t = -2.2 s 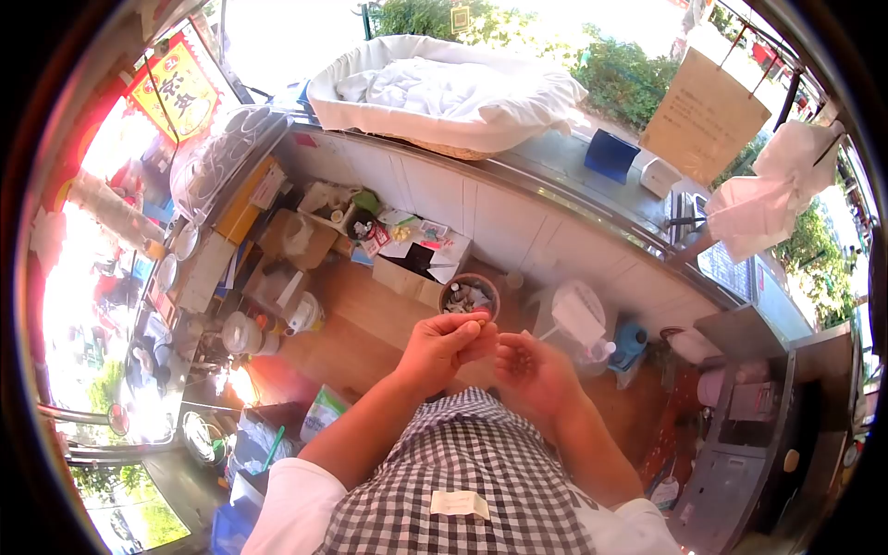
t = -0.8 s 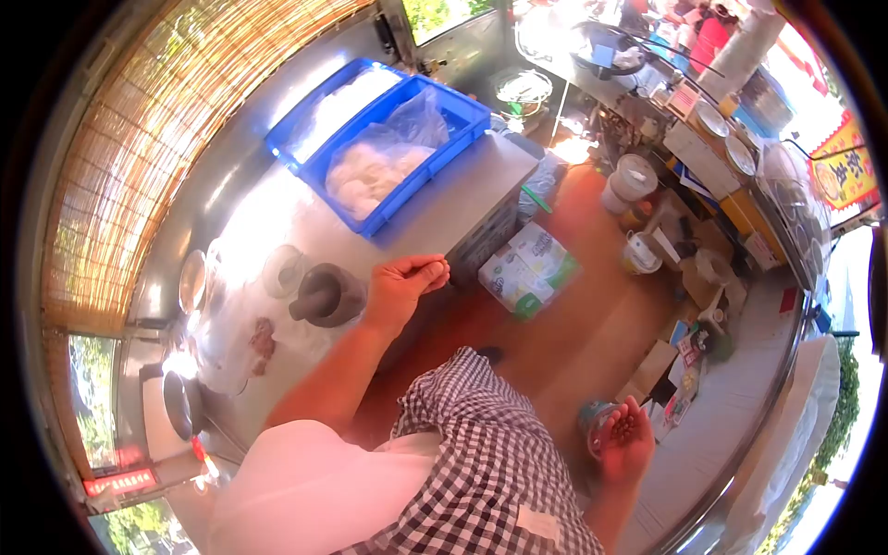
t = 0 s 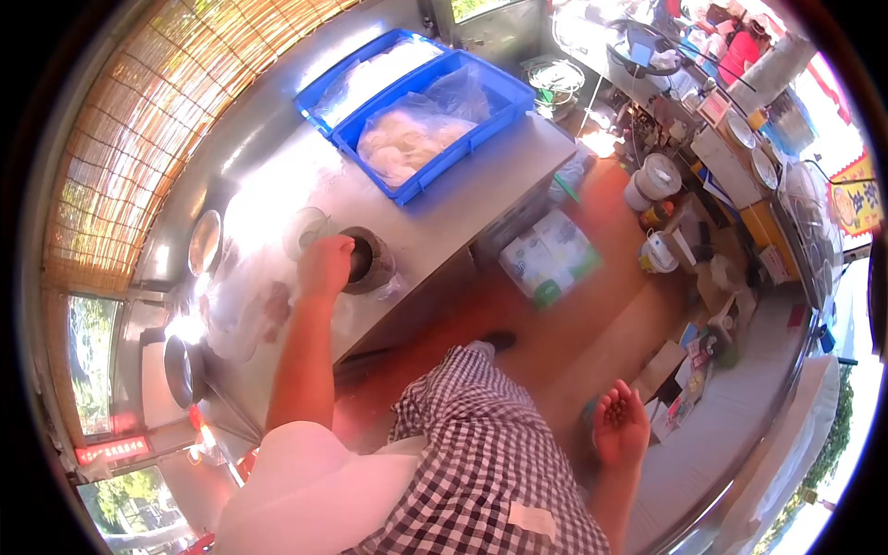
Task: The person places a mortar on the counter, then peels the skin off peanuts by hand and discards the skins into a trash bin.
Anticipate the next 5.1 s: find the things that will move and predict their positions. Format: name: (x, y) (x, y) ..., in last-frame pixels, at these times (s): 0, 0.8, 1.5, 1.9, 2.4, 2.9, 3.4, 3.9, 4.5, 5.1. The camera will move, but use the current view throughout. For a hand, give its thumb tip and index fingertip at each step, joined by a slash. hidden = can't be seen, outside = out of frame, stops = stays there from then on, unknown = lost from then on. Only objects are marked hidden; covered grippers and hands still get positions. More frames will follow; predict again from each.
handful of red-skinned peanuts: (616, 413) (644, 522) (637, 528) (640, 522) (634, 522) (625, 489) (612, 448) (594, 398) (580, 369) hidden
single peanut: hidden hidden hidden hidden (664, 499) (661, 446) (608, 335) (472, 260) (376, 244) hidden
left hand: (352, 243)/(350, 242) (665, 468)/(668, 470) (656, 520)/(658, 517) (658, 517)/(658, 514) (671, 494)/(658, 501) (661, 441)/(664, 448) (600, 331)/(614, 337) (459, 258)/(475, 255) (369, 244)/(377, 239) (340, 237)/(341, 235)
right hand: (640, 392)/(623, 384) (664, 520)/(661, 504) (658, 522)/(656, 510) (660, 516)/(656, 504) (657, 514)/(652, 503) (660, 483)/(650, 474) (644, 427)/(628, 418) (613, 367)/(592, 362) (594, 340)/(572, 337) unknown

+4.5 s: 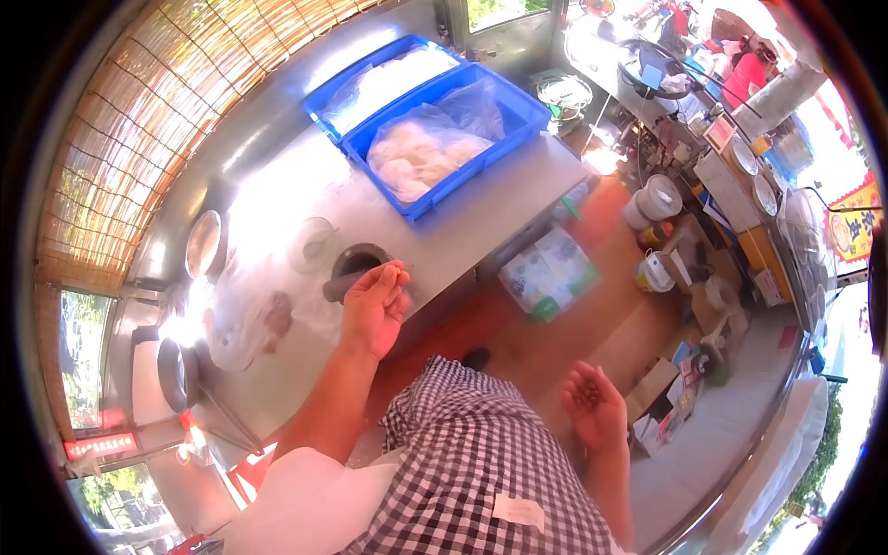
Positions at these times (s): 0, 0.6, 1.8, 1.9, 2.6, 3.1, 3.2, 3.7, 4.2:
handful of red-skinned peanuts: (588, 397) hidden hidden (574, 401) (575, 407) (615, 470) (623, 496) (609, 547) (618, 534)
left hand: (388, 269)/(397, 264) (355, 257)/(356, 255) (355, 266)/(355, 262) (353, 262)/(354, 260) (374, 252)/(376, 248) (606, 386)/(607, 386) (632, 418)/(631, 420) (645, 481)/(645, 481) (643, 459)/(639, 460)

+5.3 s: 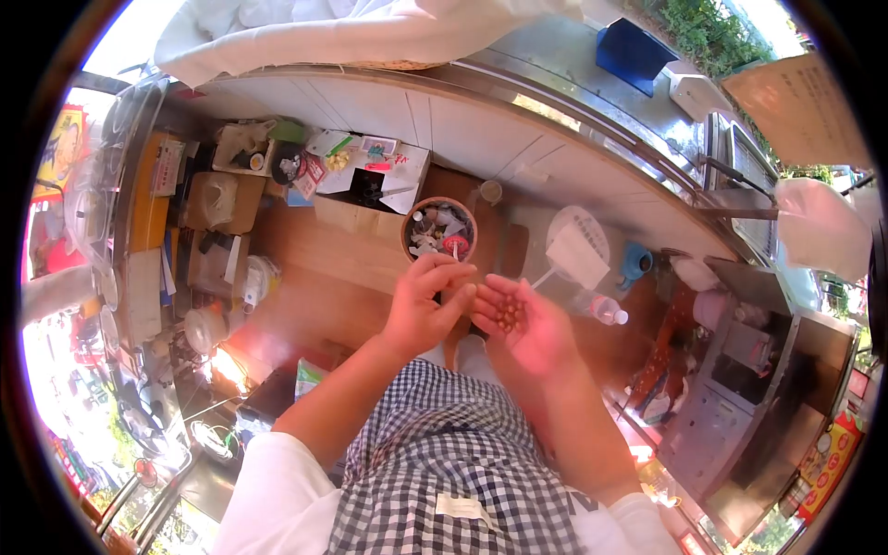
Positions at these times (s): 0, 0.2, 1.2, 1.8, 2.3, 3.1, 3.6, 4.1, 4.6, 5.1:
handful of red-skinned peanuts: (508, 314) (527, 336) hidden (544, 422) (538, 409) hidden hidden (532, 398) hidden hidden
single peanut: hidden hidden hidden (539, 415) (518, 404) (500, 372) (502, 375) (516, 367) (518, 377) (520, 388)
left hand: (469, 289)/(470, 270) (506, 356)/(518, 341) (571, 443)/(573, 435) (528, 424)/(536, 404) (503, 406)/(504, 402) (485, 364)/(489, 362) (488, 368)/(489, 367) (452, 286)/(450, 281) (434, 269)/(432, 257) (511, 400)/(518, 378)
right hand: (527, 281)/(490, 280) (552, 299)/(509, 302) (568, 376)/(541, 390) (557, 390)/(527, 402) (553, 378)/(521, 387) (513, 382)/(501, 367) (514, 383)/(504, 373) (532, 368)/(519, 368) unknown

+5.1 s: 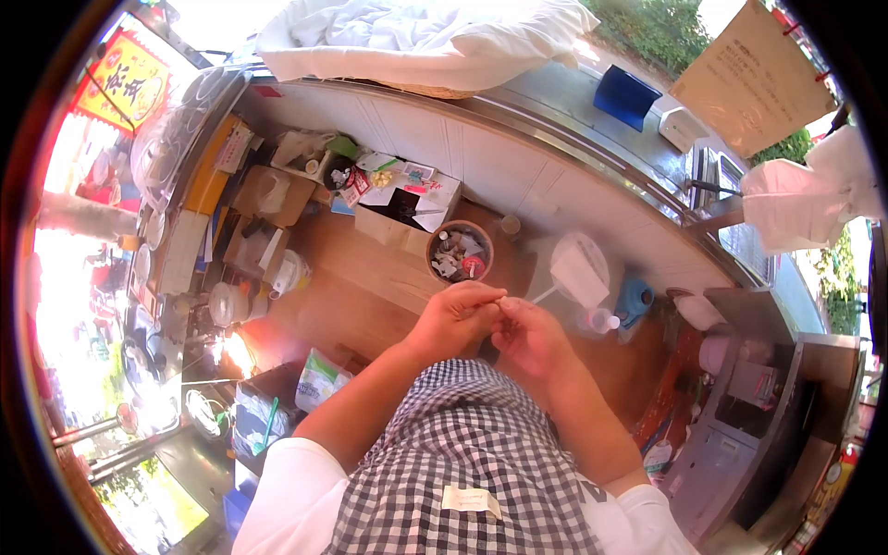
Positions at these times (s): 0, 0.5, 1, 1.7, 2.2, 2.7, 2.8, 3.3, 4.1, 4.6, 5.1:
handful of red-skinned peanuts: hidden hidden (392, 441) (331, 495) (329, 491) (355, 466) (357, 465) hidden hidden hidden hidden
single peanut: hidden hidden hidden hidden hidden hidden hidden hidden (338, 497) (328, 547) hidden
left hand: (491, 308)/(498, 291) (391, 394)/(391, 390) (300, 508)/(302, 507) outside (314, 531)/(303, 527) (365, 488)/(356, 484) (366, 485)/(358, 483) (332, 490)/(330, 483) (329, 503)/(331, 492) (328, 553)/(323, 545) outside
right hand: (510, 302)/(499, 304) (455, 365)/(447, 371) (372, 424)/(369, 434) (312, 486)/(317, 495) (307, 473)/(311, 487) (339, 441)/(332, 461) (341, 439)/(333, 458) (356, 462)/(339, 459) (360, 472)/(351, 477) (358, 481)/(356, 489) (334, 508)/(334, 516)

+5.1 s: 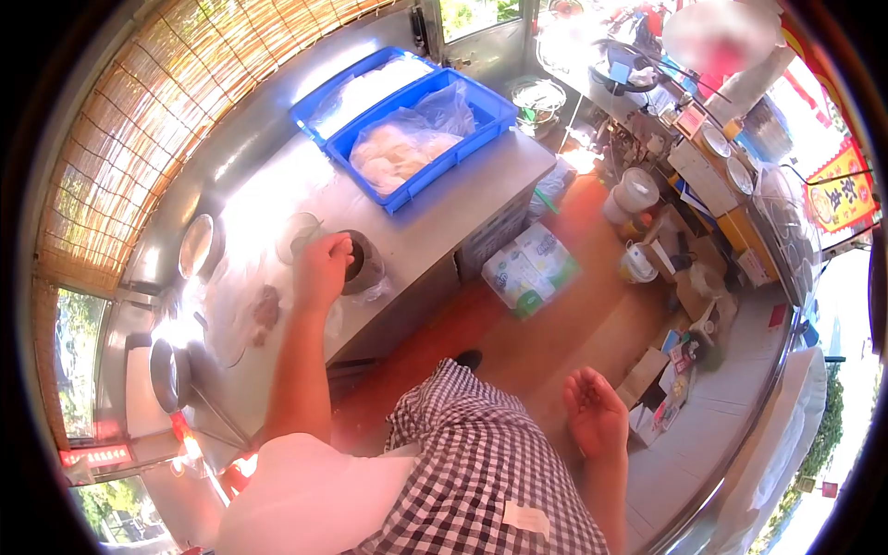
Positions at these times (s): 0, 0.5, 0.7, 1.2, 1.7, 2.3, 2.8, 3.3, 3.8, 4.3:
handful of red-skinned peanuts: hidden hidden hidden (616, 405) (616, 428) (608, 440) (619, 447) (625, 422) hidden hidden
left hand: (349, 242)/(351, 240) (344, 228)/(345, 230) (424, 236)/(430, 235) (607, 392)/(603, 392) (605, 433)/(611, 428) (617, 410)/(624, 413) (627, 402)/(627, 412) (611, 382)/(616, 388) (626, 434)/(633, 430) (595, 431)/(599, 428)
right hand: (602, 381)/(590, 372) (596, 366)/(581, 358) (607, 368)/(588, 361) (641, 394)/(617, 380) (643, 416)/(621, 401) (632, 431)/(612, 417) (644, 437)/(627, 423) (649, 412)/(632, 399) (650, 411)/(635, 398) (627, 408)/(613, 395)

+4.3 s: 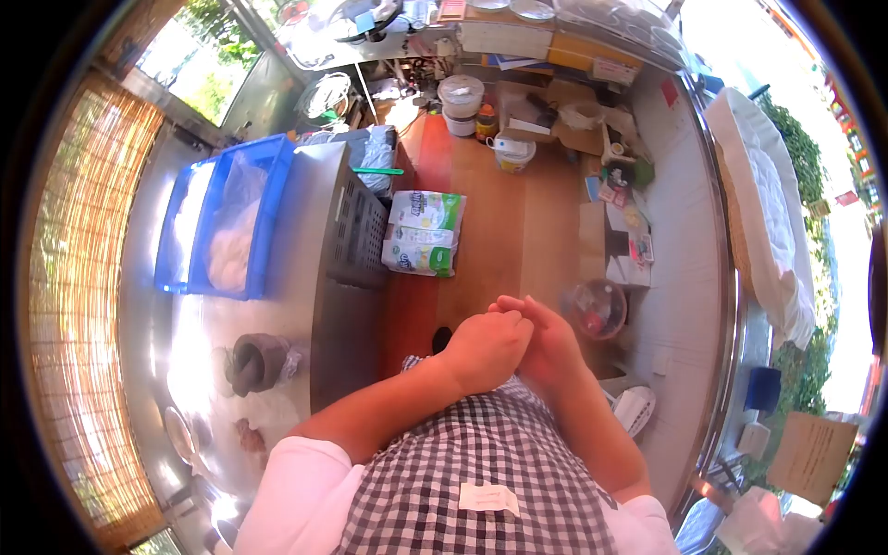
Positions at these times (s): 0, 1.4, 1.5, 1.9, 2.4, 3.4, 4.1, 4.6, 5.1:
handful of red-skinned peanuts: hidden hidden hidden hidden (432, 297) (496, 306) (524, 325) (520, 328) (511, 339)
single peanut: hidden hidden hidden hidden hidden hidden hidden (458, 283) (439, 281)
left hand: (513, 346)/(516, 339) (261, 335)/(260, 341) (238, 347)/(239, 356) (263, 314)/(267, 314) (423, 324)/(418, 321) (485, 318)/(476, 322) (453, 268)/(475, 262) (441, 272)/(457, 281) (425, 278)/(444, 281)
right hand: (531, 300)/(503, 301) (420, 282)/(397, 294) (408, 281)/(385, 294) (390, 272)/(366, 288) (449, 269)/(413, 279) (506, 282)/(476, 288) (532, 289)/(502, 295) (533, 294)/(505, 300) (526, 305)/(499, 313)

